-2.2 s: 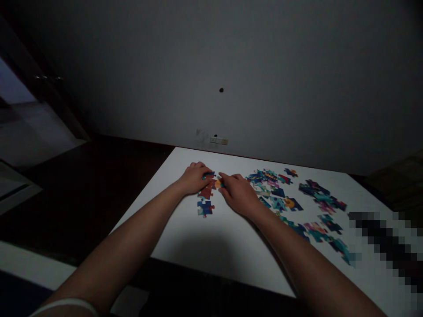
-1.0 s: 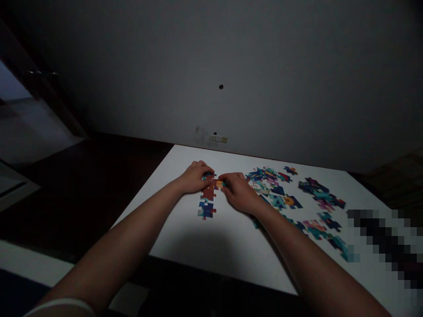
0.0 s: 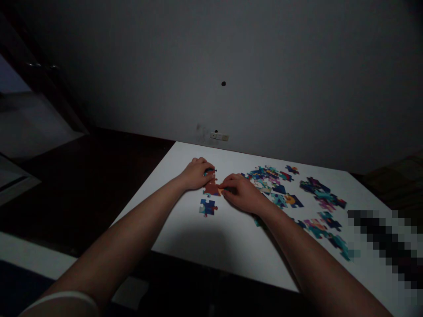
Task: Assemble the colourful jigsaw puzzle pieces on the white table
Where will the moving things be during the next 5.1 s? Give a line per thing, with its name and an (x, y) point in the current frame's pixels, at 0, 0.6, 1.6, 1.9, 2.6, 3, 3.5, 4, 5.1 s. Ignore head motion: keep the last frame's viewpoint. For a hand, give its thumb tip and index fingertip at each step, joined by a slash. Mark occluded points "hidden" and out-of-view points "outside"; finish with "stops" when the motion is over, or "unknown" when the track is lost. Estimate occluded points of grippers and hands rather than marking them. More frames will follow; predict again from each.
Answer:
blue, pink and yellow puzzle piece: hidden hidden hidden hidden hidden (272, 170) (235, 167) (239, 176) (242, 177)
right hand: (226, 192)/(217, 188) (291, 157)/(277, 153) (332, 185)/(324, 182) (341, 190)/(335, 183) (291, 174)/(286, 165) (271, 171)/(271, 163) (242, 166)/(239, 164) (246, 172)/(243, 174) (284, 179)/(290, 176)

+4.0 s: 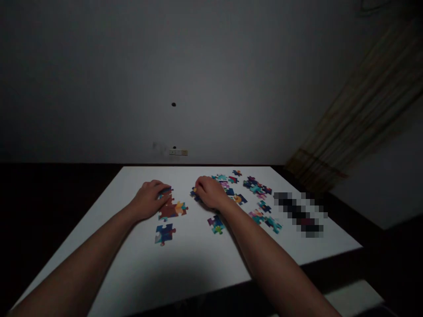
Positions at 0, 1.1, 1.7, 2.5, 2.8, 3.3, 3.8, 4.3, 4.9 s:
navy and red puzzle piece: hidden hidden (258, 186) (260, 185) (255, 178) (242, 175) (193, 179) (178, 197) (176, 195)
right hand: (199, 187)/(198, 189) (231, 184)/(235, 180) (258, 187)/(259, 184) (263, 190)/(262, 185) (260, 179)/(260, 174) (247, 173)/(245, 168) (199, 177)/(199, 177) (185, 192)/(182, 189) (185, 195)/(181, 190)

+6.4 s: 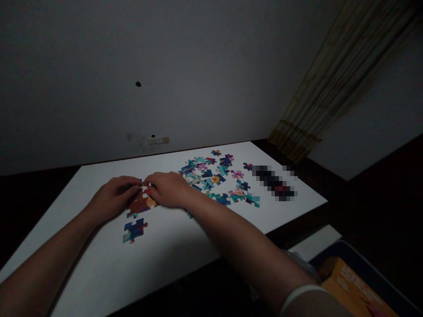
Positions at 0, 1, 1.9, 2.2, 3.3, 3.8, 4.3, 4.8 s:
navy and red puzzle piece: (145, 187) (143, 185) (143, 184) (123, 188) (118, 197) (121, 199) (123, 196) hidden
left hand: (140, 187)/(142, 184) (141, 187)/(143, 185) (142, 187)/(143, 183) (122, 185)/(124, 177) (122, 200)/(122, 196) (121, 189)/(126, 186) (126, 194)/(128, 187) (127, 192)/(128, 188)
right hand: (148, 188)/(145, 183) (148, 188)/(144, 184) (149, 186)/(149, 181) (147, 199)/(141, 191) (143, 209)/(140, 205) (143, 209)/(141, 204) (210, 156)/(207, 148) (218, 159)/(213, 152)

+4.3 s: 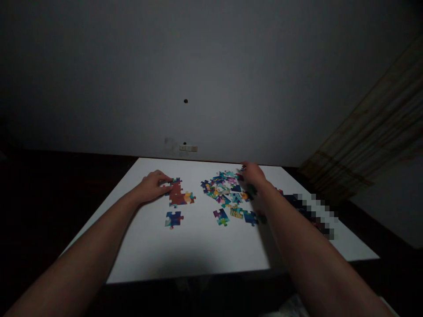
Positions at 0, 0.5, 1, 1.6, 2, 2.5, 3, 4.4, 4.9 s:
blue and orange puzzle piece: (241, 169) (246, 170) (233, 164) (193, 182) (193, 184) (189, 193) stops
left hand: (172, 186)/(172, 181) (173, 185)/(173, 182) (175, 186)/(177, 183) (188, 187)/(184, 194) (187, 187)/(183, 194) (187, 189)/(187, 190) (181, 189)/(184, 185) (184, 191)/(187, 186) (170, 184)/(180, 175)
right hand: (242, 171)/(241, 164) (249, 176)/(244, 169) (236, 164)/(236, 164) (199, 181)/(198, 185) (197, 185)/(198, 189) (195, 190)/(191, 184) (194, 189)/(193, 184) (248, 180)/(240, 176) (277, 196)/(274, 193)

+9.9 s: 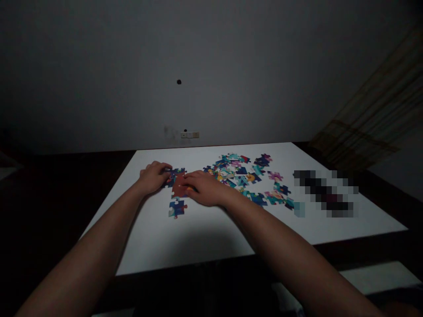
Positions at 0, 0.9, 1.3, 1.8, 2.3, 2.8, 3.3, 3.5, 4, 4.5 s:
right hand: (188, 191)/(180, 187) (187, 191)/(180, 187) (187, 193)/(179, 187) (187, 192)/(179, 187) (187, 193)/(178, 187) (187, 193)/(179, 187) (187, 192)/(179, 186) (187, 193)/(179, 186) (188, 191)/(180, 187) (258, 167)/(250, 159)

